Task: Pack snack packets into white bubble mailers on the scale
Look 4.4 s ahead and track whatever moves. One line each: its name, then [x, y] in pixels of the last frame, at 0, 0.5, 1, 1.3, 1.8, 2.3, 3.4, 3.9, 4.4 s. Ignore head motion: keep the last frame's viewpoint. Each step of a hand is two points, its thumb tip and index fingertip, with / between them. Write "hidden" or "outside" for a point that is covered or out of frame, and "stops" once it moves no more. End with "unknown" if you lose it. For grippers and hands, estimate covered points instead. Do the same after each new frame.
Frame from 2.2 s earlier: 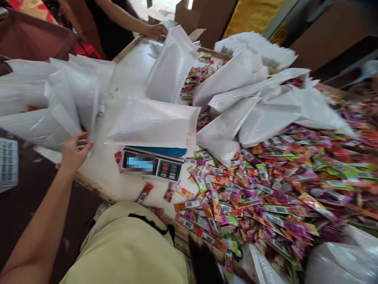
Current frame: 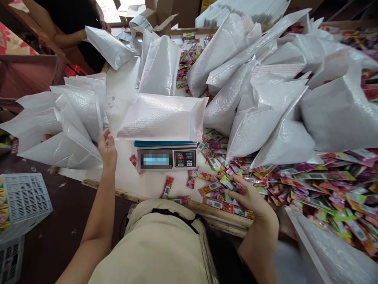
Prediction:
left hand: [110, 134]/[109, 129] [111, 134]/[111, 130] [125, 133]/[124, 125] [125, 131]/[123, 125] [114, 133]/[111, 128] [115, 134]/[113, 128] [114, 132]/[113, 127] [114, 135]/[113, 131] [111, 137]/[111, 133]

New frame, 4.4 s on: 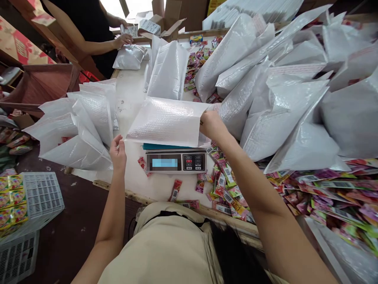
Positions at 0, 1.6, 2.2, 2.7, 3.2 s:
left hand: [121, 141]/[120, 136] [127, 132]/[129, 129] [125, 132]/[126, 129] [128, 130]/[131, 127] [128, 132]/[129, 129]
right hand: [191, 122]/[190, 124] [204, 130]/[202, 126] [263, 195]/[257, 191] unknown

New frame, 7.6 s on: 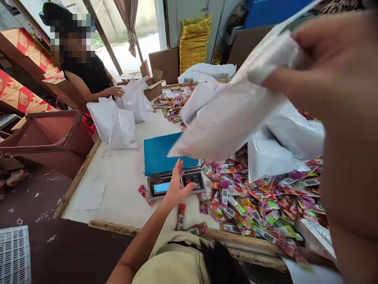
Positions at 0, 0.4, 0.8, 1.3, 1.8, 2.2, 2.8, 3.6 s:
white bubble mailer: [236, 110] [170, 146] [171, 153] [170, 151] [169, 153] [171, 154] [171, 154] [164, 152]
left hand: [193, 183]/[183, 161] [136, 154]/[141, 156] [129, 150]/[129, 149] [126, 163]/[124, 162] [127, 164]/[125, 162] [125, 167]/[124, 165] [128, 158]/[128, 159] [133, 155]/[138, 160]
right hand: [245, 78]/[277, 82] [174, 125]/[179, 120] [201, 146]/[202, 143] [189, 156]/[184, 146] [183, 153]/[182, 152] [268, 187]/[272, 188] [232, 169]/[231, 163] [183, 152]/[179, 149]

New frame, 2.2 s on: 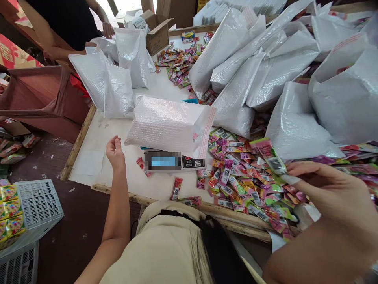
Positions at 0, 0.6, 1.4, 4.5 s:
white bubble mailer: [170, 126] [170, 126] [163, 124] [90, 102]
white bubble mailer: [346, 99] [346, 99] [346, 99] [223, 3]
left hand: [117, 139]/[117, 137] [120, 130]/[122, 130] [127, 126]/[133, 132] [143, 116]/[165, 113]
right hand: [285, 175]/[289, 175] [242, 149]/[242, 141] [184, 126]/[180, 120] [248, 47]/[249, 50]

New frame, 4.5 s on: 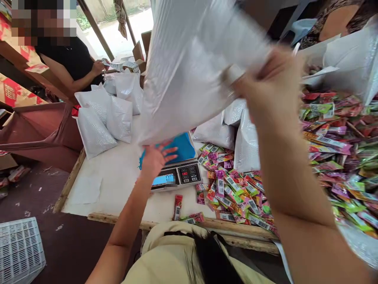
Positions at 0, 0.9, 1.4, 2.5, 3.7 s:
white bubble mailer: [192, 71] [172, 127] [166, 131] [167, 123] [107, 118]
left hand: [143, 140]/[161, 135] [140, 117]/[144, 126] [133, 122]/[135, 130] [114, 137]/[118, 139] unknown
right hand: [212, 92]/[214, 93] [194, 133]/[188, 131] unknown

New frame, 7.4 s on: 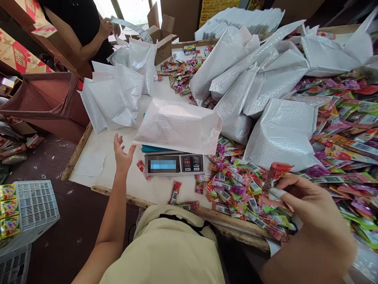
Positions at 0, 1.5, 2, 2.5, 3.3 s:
white bubble mailer: [178, 127] hidden [96, 115] stops
white bubble mailer: [282, 136] [282, 136] [282, 136] [350, 104] [169, 119]

